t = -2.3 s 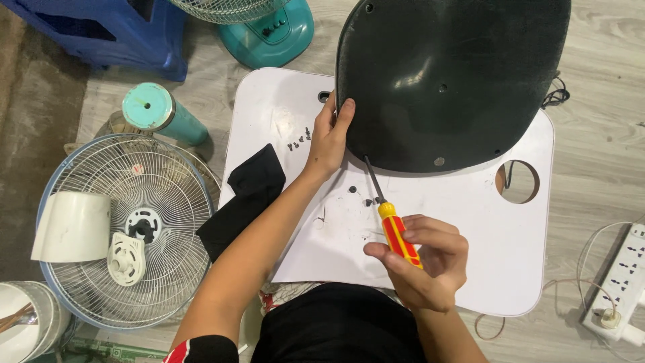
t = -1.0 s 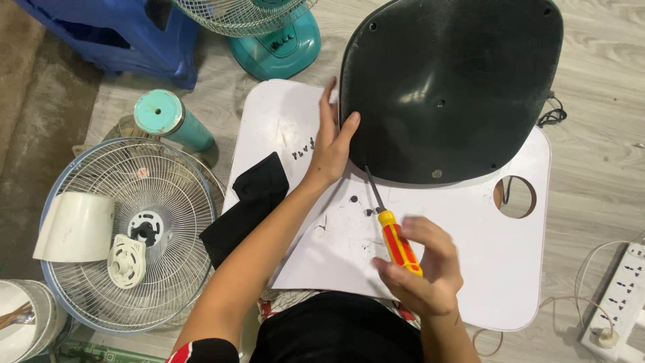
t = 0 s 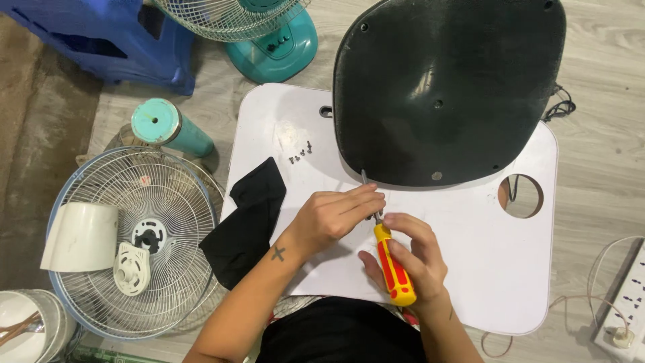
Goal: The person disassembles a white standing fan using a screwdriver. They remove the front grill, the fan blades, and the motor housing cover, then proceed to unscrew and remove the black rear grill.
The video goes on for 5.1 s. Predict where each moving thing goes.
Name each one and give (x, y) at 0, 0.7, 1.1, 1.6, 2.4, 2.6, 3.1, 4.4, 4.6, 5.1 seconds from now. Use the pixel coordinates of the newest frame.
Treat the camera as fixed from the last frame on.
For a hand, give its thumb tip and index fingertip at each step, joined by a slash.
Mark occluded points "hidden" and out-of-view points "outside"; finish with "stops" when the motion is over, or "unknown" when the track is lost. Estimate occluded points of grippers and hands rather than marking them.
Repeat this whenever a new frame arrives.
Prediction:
red and yellow screwdriver: (388, 250) (382, 247) (384, 249) (367, 255) (381, 251) (386, 255) (439, 256) (479, 47) (454, 35) (409, 41)
left hand: (367, 209)/(380, 202) (363, 207)/(382, 196) (369, 206)/(371, 201) (372, 204)/(359, 207) (367, 197)/(378, 189) (368, 190)/(369, 192) (357, 183)/(356, 159) (347, 38)/(360, 0) (407, 4)/outside (407, 59)/outside
right hand: (363, 257)/(388, 242) (373, 271)/(391, 266) (362, 258)/(380, 246) (352, 250)/(360, 238) (367, 222)/(366, 215) (363, 217)/(370, 211) (407, 225)/(432, 204) (431, 35)/(446, 11) (418, 32)/(431, 6) (386, 62)/(399, 34)

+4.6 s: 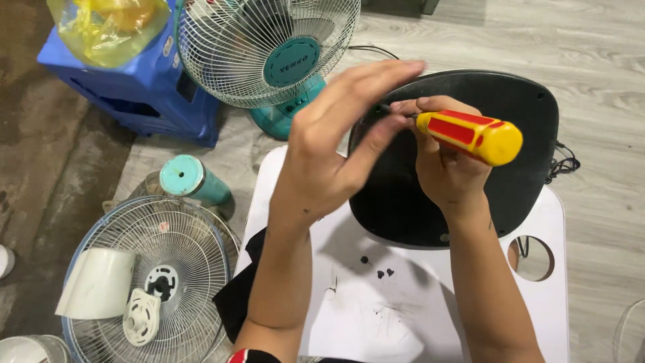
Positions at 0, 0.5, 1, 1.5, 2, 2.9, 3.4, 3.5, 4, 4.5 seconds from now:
red and yellow screwdriver: (451, 128) (413, 133) (411, 158) (403, 167) (405, 166) (396, 171) (391, 162) (394, 161) (394, 154) (351, 140)
left hand: (409, 125)/(417, 72) (411, 155)/(435, 95) (385, 167)/(435, 117) (395, 167)/(414, 142) (399, 158)/(405, 134) (400, 167)/(408, 140) (393, 170)/(428, 152) (397, 172)/(421, 157) (390, 159)/(412, 139) (378, 143)/(341, 143)
right hand: (420, 121)/(430, 106) (393, 140)/(404, 119) (404, 133)/(410, 127) (378, 135)/(386, 128) (364, 142)/(376, 130) (373, 139)/(373, 128) (446, 74)/(458, 40) (458, 69)/(462, 57) (462, 68)/(465, 72) (462, 70)/(468, 70)

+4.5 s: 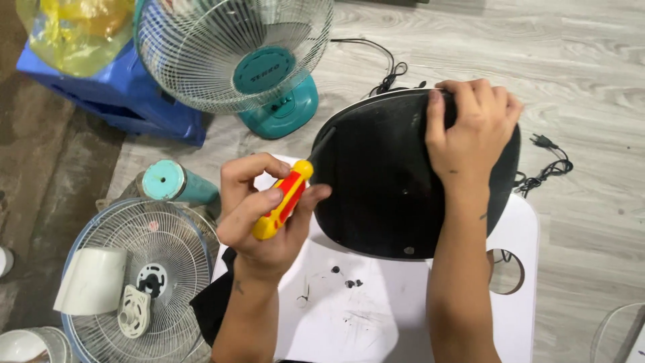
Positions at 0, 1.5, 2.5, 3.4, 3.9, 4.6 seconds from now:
red and yellow screwdriver: (289, 190) (306, 190) (329, 203) (315, 196) (321, 198) (327, 197)
standing fan with black base: (413, 173) (414, 164) (411, 166) (409, 169) (407, 165) (400, 177)
left hand: (324, 185)/(270, 202) (334, 178)/(318, 160) (336, 150)/(348, 150) (334, 159)/(331, 146) (339, 149)/(332, 147) (335, 154)/(325, 118)
right hand: (433, 89)/(441, 87) (423, 89)/(431, 85) (424, 90)/(432, 82) (423, 91)/(430, 81) (376, 156)/(394, 97) (296, 226)/(315, 224)

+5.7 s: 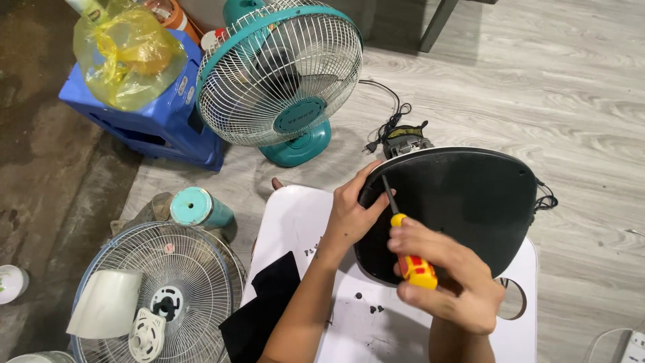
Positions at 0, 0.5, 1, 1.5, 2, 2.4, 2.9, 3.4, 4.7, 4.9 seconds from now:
red and yellow screwdriver: (407, 240) (439, 239) (431, 240) (423, 257) (427, 250) (429, 250) (449, 244) (455, 246) (455, 247) (465, 239)
standing fan with black base: (443, 219) (446, 228) (443, 229) (445, 228) (448, 227) (448, 227) (450, 227) stops
left hand: (389, 196)/(380, 162) (394, 202)/(390, 164) (392, 205)/(391, 165) (388, 206)/(390, 165) (392, 205)/(392, 164) (395, 203)/(394, 163) (405, 202)/(413, 167) (405, 199)/(425, 176) (410, 195)/(414, 187) (411, 199)/(419, 183)
right hand: (394, 280)/(406, 262) (414, 243)/(440, 254) (418, 254)/(441, 238) (410, 260)/(416, 257) (405, 262)/(415, 266) (391, 260)/(430, 250) (437, 250)/(459, 251) (456, 245)/(472, 245) (436, 257)/(468, 258) (475, 248)/(499, 235)

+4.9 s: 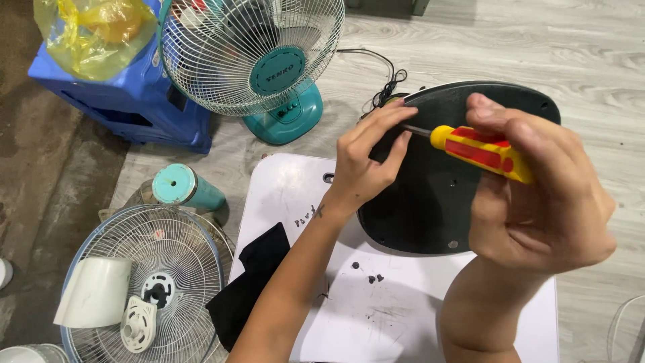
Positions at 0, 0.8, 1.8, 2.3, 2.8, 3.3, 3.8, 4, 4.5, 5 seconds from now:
red and yellow screwdriver: (471, 147) (480, 143) (449, 113) (467, 101) (463, 88) (429, 71) (477, 98) (488, 99) (521, 99) (472, 108)
left hand: (405, 138)/(413, 113) (402, 137)/(413, 116) (397, 140)/(395, 107) (389, 134)/(392, 116) (396, 126)/(388, 120) (396, 125)/(389, 115) (399, 125)/(393, 117) (400, 125)/(391, 118) (400, 136)/(389, 117) (398, 139)/(386, 116)
right hand: (485, 163)/(517, 124) (492, 167)/(533, 120) (397, 132)/(414, 112) (394, 130)/(402, 117) (397, 125)/(398, 127) (389, 119)/(383, 112) (409, 120)/(405, 128) (411, 119)/(408, 129) (424, 129)/(426, 119) (405, 133)/(401, 122)

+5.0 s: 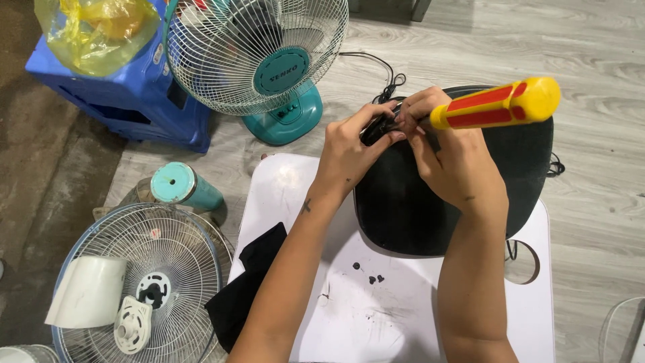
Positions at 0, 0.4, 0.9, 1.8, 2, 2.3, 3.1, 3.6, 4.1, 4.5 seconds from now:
red and yellow screwdriver: (476, 109) (442, 168) (487, 159) (475, 148) (454, 160) (443, 156) (453, 151) (444, 162) (482, 109) (455, 119)
left hand: (401, 140)/(390, 117) (391, 140)/(393, 105) (393, 136)/(393, 116) (395, 142)/(395, 114) (393, 144)/(394, 115) (392, 146)/(392, 118) (388, 147)/(392, 115) (391, 142)/(392, 116) stops
right hand: (409, 134)/(406, 122) (400, 156)/(392, 150) (423, 145)/(414, 148) (412, 138)/(407, 133) (423, 163)/(400, 139) (416, 164)/(395, 141) (422, 157)/(397, 142) (398, 151)/(396, 140) (404, 136)/(408, 118) (399, 136)/(401, 119)

